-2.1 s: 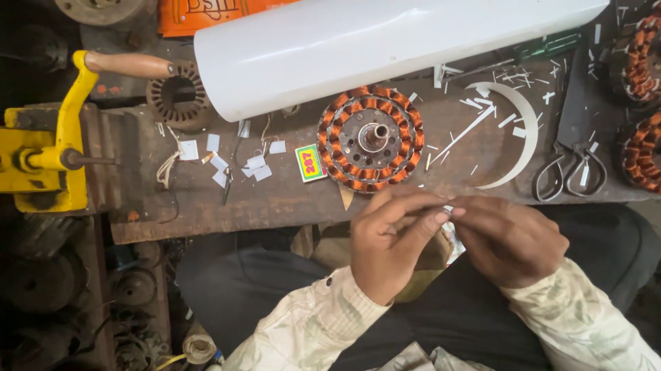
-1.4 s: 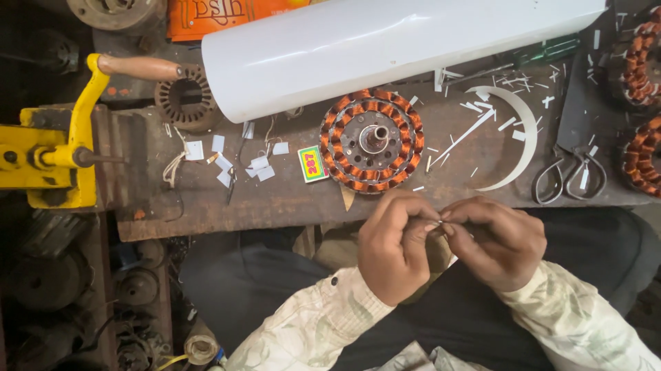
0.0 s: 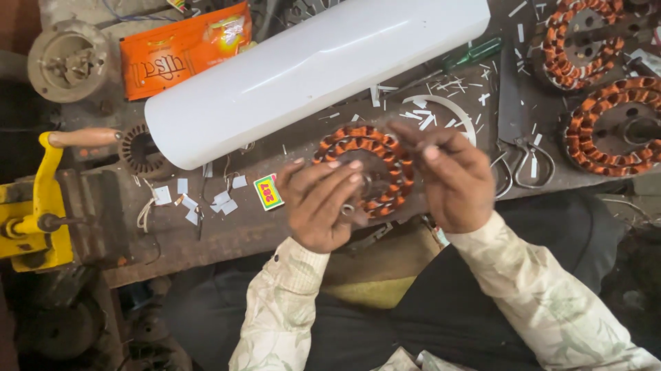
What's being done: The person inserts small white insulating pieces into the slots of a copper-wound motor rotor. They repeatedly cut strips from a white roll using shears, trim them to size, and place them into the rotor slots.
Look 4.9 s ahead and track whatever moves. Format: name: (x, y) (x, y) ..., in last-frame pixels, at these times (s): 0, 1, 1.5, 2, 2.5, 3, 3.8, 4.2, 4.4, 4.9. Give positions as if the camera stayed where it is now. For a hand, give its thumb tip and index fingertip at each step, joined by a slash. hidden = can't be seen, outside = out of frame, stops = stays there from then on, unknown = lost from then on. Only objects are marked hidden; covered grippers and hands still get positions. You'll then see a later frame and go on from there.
copper-wound motor rotor with steel shaft: (362, 173) (338, 186) (345, 190) (344, 191) (349, 191) (355, 189) (347, 185) (350, 193) stops
small white insulating piece: hidden hidden hidden hidden hidden hidden hidden hidden (407, 212) (367, 203)
left hand: (369, 211)/(355, 177) (350, 207)/(331, 170) (338, 206)/(334, 173) (339, 207)/(335, 174) (347, 205)/(341, 172) (369, 204)/(349, 203) (336, 201)/(337, 198) (335, 211)/(347, 206) (336, 210)/(346, 204) (344, 216)/(348, 208)
right hand: (433, 150)/(424, 146) (400, 211)/(397, 197) (391, 204)/(380, 190) (381, 201)/(375, 188) (395, 208)/(380, 193) (401, 202)/(388, 189) (385, 205)/(371, 191) (392, 214)/(380, 200) (405, 210)/(414, 200) (380, 214)/(368, 206)

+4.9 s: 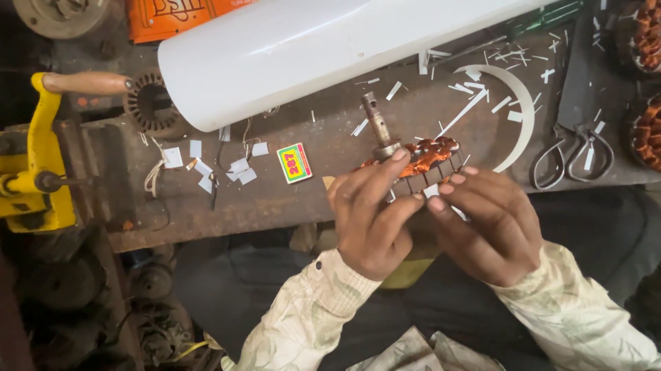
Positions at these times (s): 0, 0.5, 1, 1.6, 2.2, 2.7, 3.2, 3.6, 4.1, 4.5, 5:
left hand: (399, 202)/(412, 196) (401, 206)/(413, 196) (405, 203)/(414, 198) (402, 206)/(418, 196) (406, 212)/(418, 197) (413, 199)/(393, 193) (417, 193)/(385, 195) (417, 192)/(400, 187) (414, 192)/(408, 186) (414, 190)/(406, 182) (417, 194)/(391, 181)
right hand: (442, 203)/(437, 197) (439, 207)/(442, 206) (436, 210)/(442, 210) (447, 204)/(448, 193) (447, 203)/(440, 191) (436, 200)/(458, 175) (424, 200)/(444, 173) (433, 198)/(433, 191) (435, 193)/(443, 183) (440, 191)/(442, 182) (432, 201)/(446, 176)

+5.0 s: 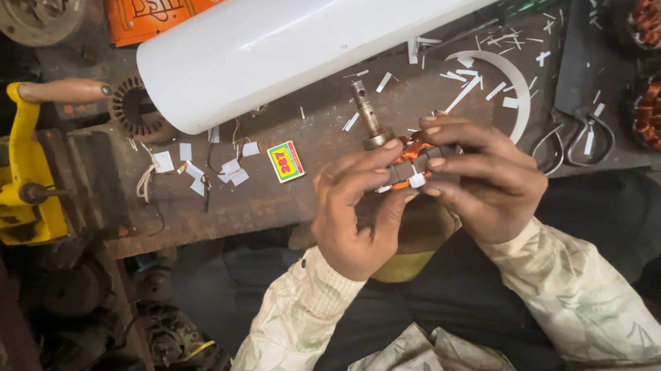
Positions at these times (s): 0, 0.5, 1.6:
left hand: (408, 184)/(379, 172) (413, 193)/(383, 184) (426, 230)/(419, 195)
right hand: (424, 191)/(437, 164) (426, 194)/(440, 175) (428, 228)/(460, 202)

